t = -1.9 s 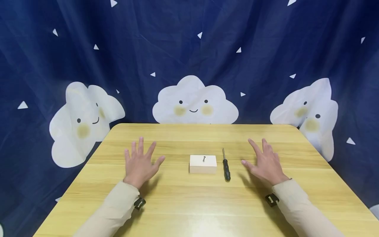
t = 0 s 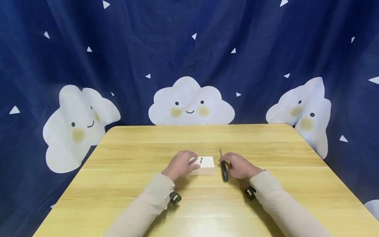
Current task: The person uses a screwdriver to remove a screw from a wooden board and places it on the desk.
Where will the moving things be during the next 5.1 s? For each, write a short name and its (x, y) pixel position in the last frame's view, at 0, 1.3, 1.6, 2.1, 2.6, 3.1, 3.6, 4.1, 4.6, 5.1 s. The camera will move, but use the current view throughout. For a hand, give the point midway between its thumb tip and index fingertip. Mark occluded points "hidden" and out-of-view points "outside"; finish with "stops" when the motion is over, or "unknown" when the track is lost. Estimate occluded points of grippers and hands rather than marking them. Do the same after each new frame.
black-handled screwdriver: (223, 166) (224, 166) (225, 165) (225, 157) (227, 148) (227, 143) (227, 143) (227, 141) (226, 141) (224, 140)
right hand: (225, 166) (225, 171) (226, 169) (225, 158) (226, 149) (228, 140) (229, 136) (230, 133) (228, 132) (225, 131)

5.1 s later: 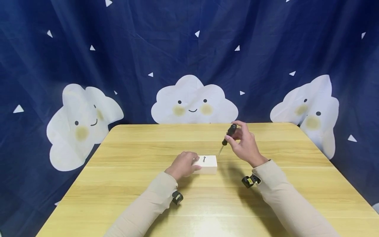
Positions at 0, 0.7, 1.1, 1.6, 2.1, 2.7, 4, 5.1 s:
black-handled screwdriver: (227, 139) (224, 138) (221, 138) (217, 138) (214, 139) (212, 138) stops
right hand: (228, 130) (226, 129) (224, 128) (220, 128) (215, 129) (213, 129) stops

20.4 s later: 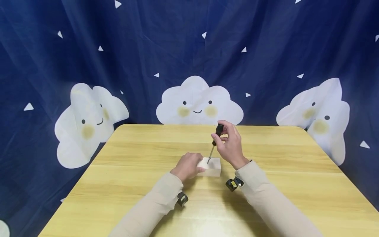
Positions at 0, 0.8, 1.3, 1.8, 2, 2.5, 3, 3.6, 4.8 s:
black-handled screwdriver: (216, 140) (214, 139) (213, 139) (215, 140) (215, 139) (214, 139) (213, 139) (215, 140) (230, 139)
right hand: (214, 128) (214, 127) (213, 128) (214, 128) (215, 128) (213, 129) (213, 128) (216, 129) (230, 129)

